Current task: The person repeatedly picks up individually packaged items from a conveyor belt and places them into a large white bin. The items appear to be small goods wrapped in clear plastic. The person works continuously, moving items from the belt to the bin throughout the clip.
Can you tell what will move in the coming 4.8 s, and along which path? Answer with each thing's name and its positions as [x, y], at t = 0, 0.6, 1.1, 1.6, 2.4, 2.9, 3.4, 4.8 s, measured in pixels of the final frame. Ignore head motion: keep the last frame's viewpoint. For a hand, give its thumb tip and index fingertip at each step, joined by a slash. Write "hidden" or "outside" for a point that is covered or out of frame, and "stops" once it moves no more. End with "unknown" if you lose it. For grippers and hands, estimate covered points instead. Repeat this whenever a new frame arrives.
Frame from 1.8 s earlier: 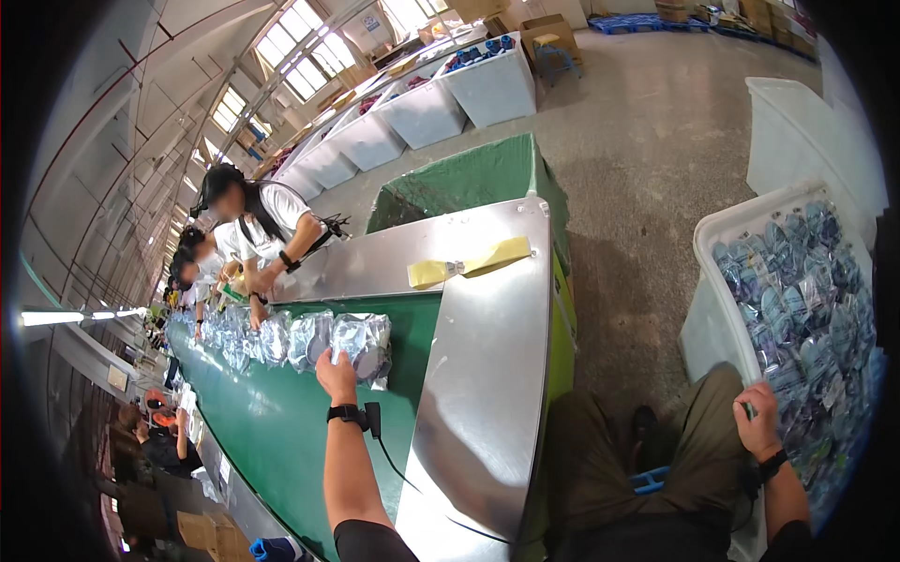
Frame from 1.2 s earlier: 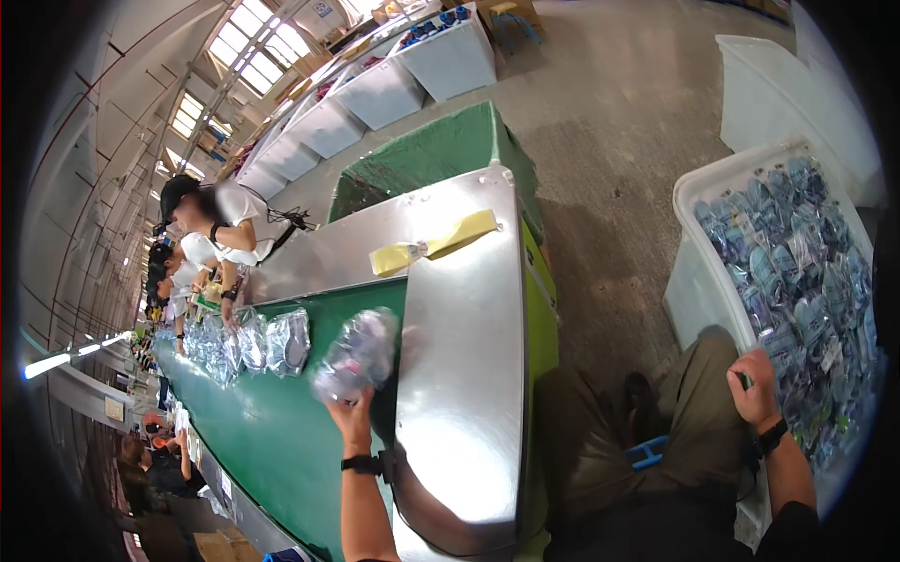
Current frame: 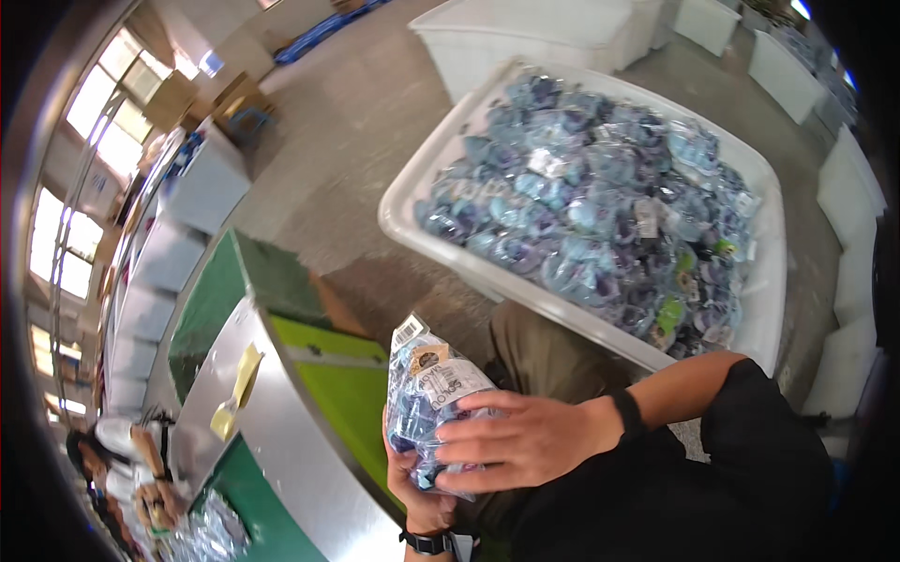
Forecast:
bagged pair of light blue shoes: [433, 407] [648, 212] [684, 181] stops
left hand: [406, 454]/[400, 411] [460, 416]/[462, 390] [437, 441]/[433, 424] [438, 424]/[436, 411] [411, 425]/[418, 406] stops
right hand: [478, 479]/[445, 475] [676, 248]/[663, 212] [689, 223]/[692, 191] [623, 296]/[619, 260] [589, 350]/[564, 323] stops

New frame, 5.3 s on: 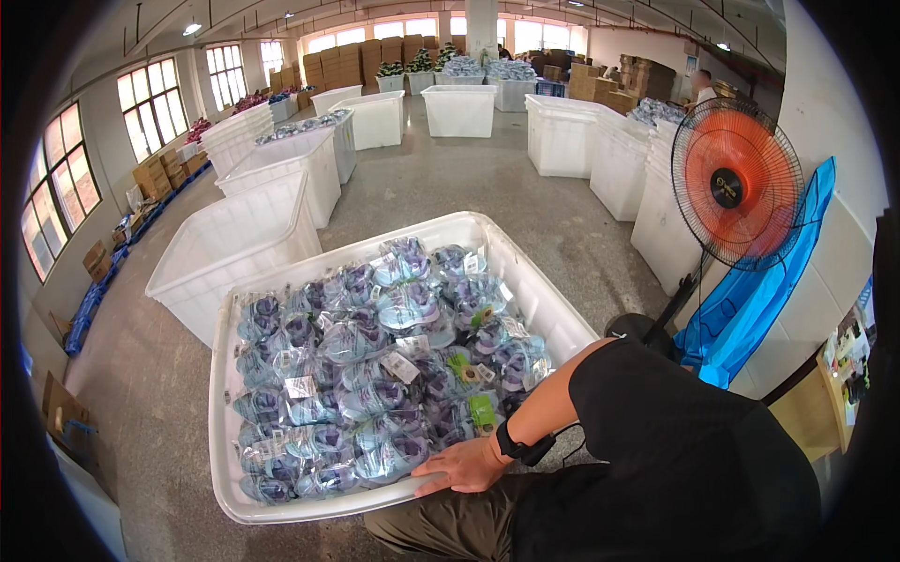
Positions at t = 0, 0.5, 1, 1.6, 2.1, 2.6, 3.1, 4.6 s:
right hand: [455, 487]/[414, 492] [455, 487]/[415, 492] [455, 486]/[414, 491] [463, 479]/[426, 483] [463, 459]/[424, 464] [463, 459]/[425, 464] [462, 462]/[424, 467] outside

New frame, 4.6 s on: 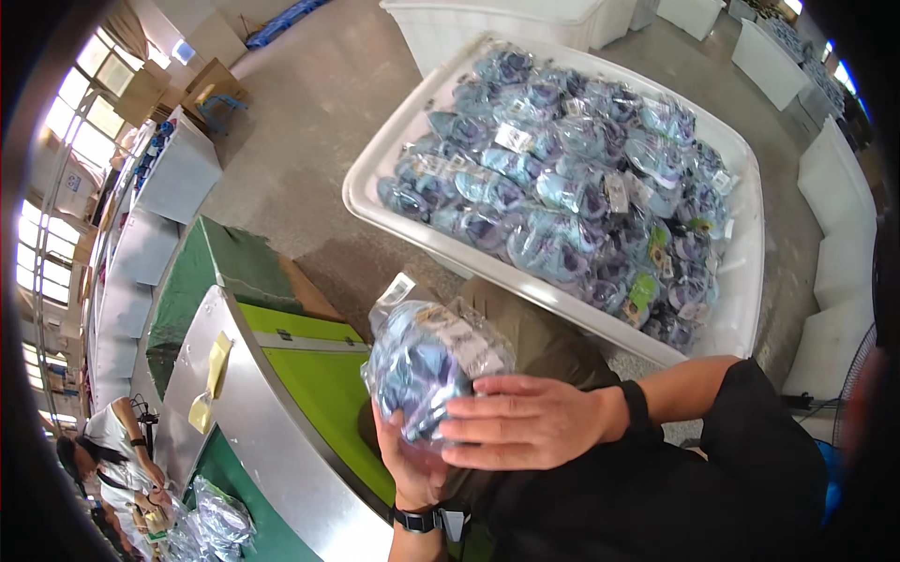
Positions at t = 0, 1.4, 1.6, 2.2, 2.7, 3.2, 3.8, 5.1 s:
bagged pair of light blue shoes: [429, 372] [654, 216] stops
bagged pair of light blue shoes: [222, 517] [222, 517] [222, 517] [222, 517] [222, 517] [240, 493] [261, 509] [452, 386]
left hand: [385, 414]/[398, 381] [424, 414]/[424, 399] [434, 416]/[430, 400] [440, 414]/[430, 395] [316, 470]/[307, 455] [242, 514]/[251, 516] [288, 518]/[270, 522] [399, 414]/[398, 378]
right hand: [491, 456]/[455, 450] [658, 259]/[672, 231] [647, 241]/[659, 200] [637, 234]/[643, 195] [528, 293]/[502, 258] [531, 289]/[508, 258] [531, 286]/[507, 255] [482, 445]/[429, 415]

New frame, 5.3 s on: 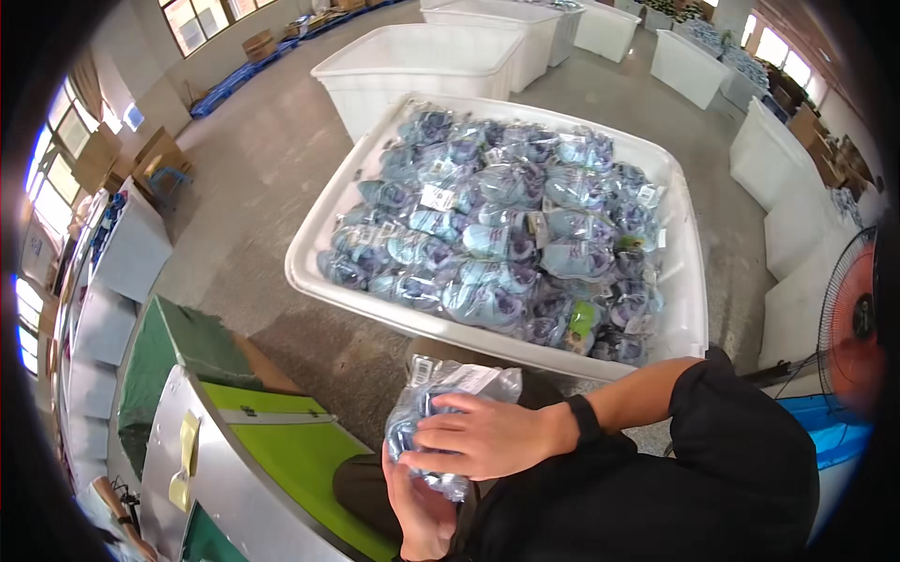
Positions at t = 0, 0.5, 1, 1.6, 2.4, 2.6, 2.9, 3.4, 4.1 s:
bagged pair of light blue shoes: [447, 421] [562, 313] [566, 313] [574, 303] stops
bagged pair of light blue shoes: outside outside outside outside outside outside outside [264, 557] [287, 517]
left hand: [401, 457]/[401, 425] [381, 480]/[379, 464] [390, 478]/[391, 465] [386, 479]/[385, 467] [268, 556]/[262, 546] outside outside outside [271, 544]/[279, 529]
right hand: [458, 472]/[405, 451] [598, 343]/[592, 305] [575, 349]/[569, 307] [518, 366]/[509, 339] [483, 356]/[472, 343] [481, 358]/[471, 344] [477, 357]/[468, 344] [475, 358]/[467, 345] [442, 426]/[424, 403]

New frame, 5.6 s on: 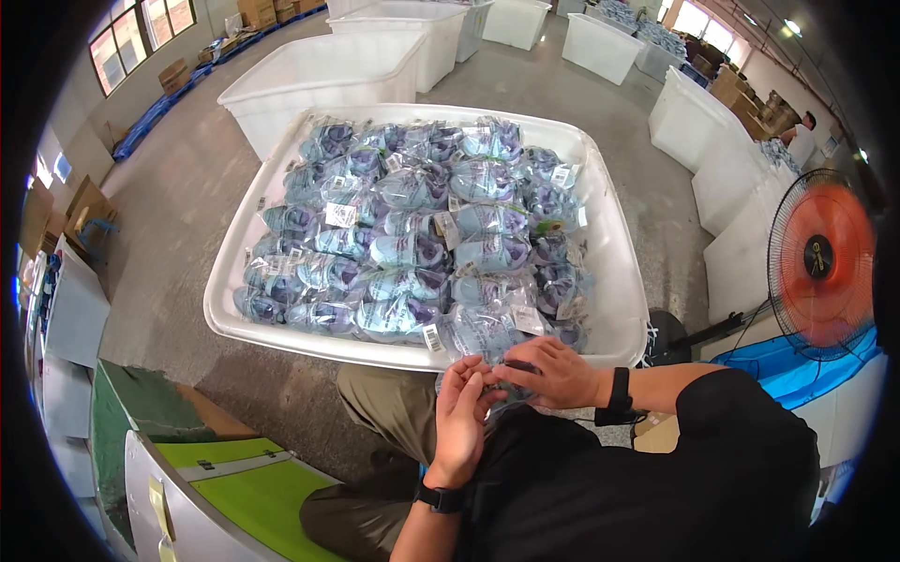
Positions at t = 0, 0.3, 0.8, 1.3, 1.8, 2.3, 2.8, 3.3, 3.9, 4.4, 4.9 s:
bagged pair of light blue shoes: [485, 344] [514, 305] [563, 128] [550, 150] stops
bagged pair of light blue shoes: hidden hidden hidden hidden hidden outside outside outside [302, 502] [461, 303] [551, 186]
left hand: [473, 375]/[478, 357] [407, 406]/[414, 390] [358, 458]/[364, 446] [345, 495]/[350, 479] outside/[306, 554] outside outside outside [319, 546]/[293, 516] [360, 493]/[351, 469] [348, 510]/[343, 495]
right hand: [521, 400]/[495, 374] [547, 317]/[539, 275] [591, 157]/[587, 124] [491, 304]/[474, 284] [417, 395]/[402, 386] [416, 398]/[406, 391] [414, 403]/[405, 395] [408, 406]/[396, 400] [396, 543]/[335, 539] [518, 321]/[496, 289] [577, 232]/[572, 211]

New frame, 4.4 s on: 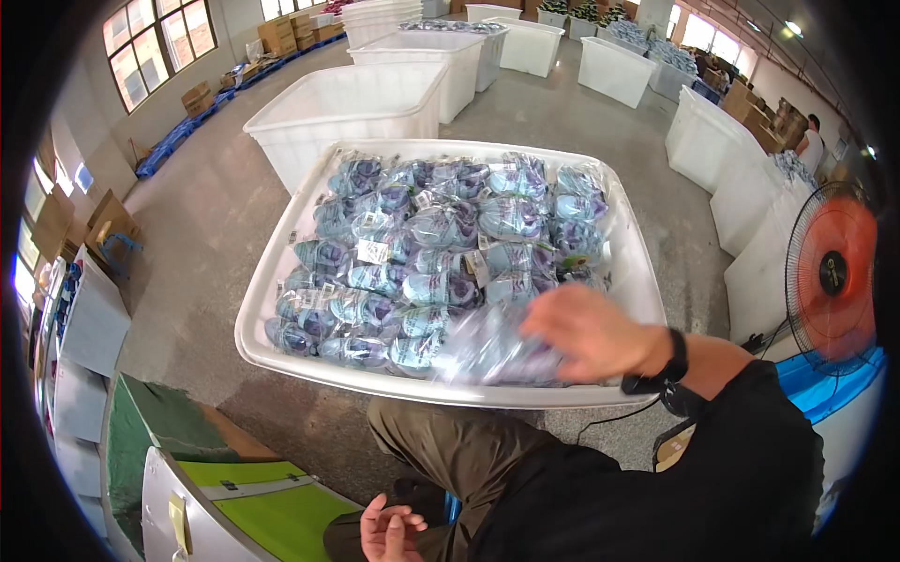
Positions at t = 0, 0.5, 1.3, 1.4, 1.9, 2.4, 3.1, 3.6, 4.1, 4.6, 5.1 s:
bagged pair of light blue shoes: [499, 346] [576, 222] stops
bagged pair of light blue shoes: hidden hidden hidden hidden hidden hidden hidden outside hidden [374, 521] [500, 337]
left hand: [392, 519]/[382, 496] [377, 534]/[372, 520] [398, 527]/[384, 511] [398, 522]/[382, 508] outside/[315, 556] outside outside outside outside [346, 538]/[318, 510] [381, 523]/[378, 500]
right hand: [549, 358]/[528, 329] [602, 266]/[597, 245] [403, 416]/[384, 402] [408, 413]/[390, 401] [418, 396]/[401, 388] [422, 394]/[405, 387] [422, 398]/[408, 392] [417, 400]/[404, 394] [412, 402]/[401, 394] [408, 557]/[360, 559] [541, 357]/[527, 326]

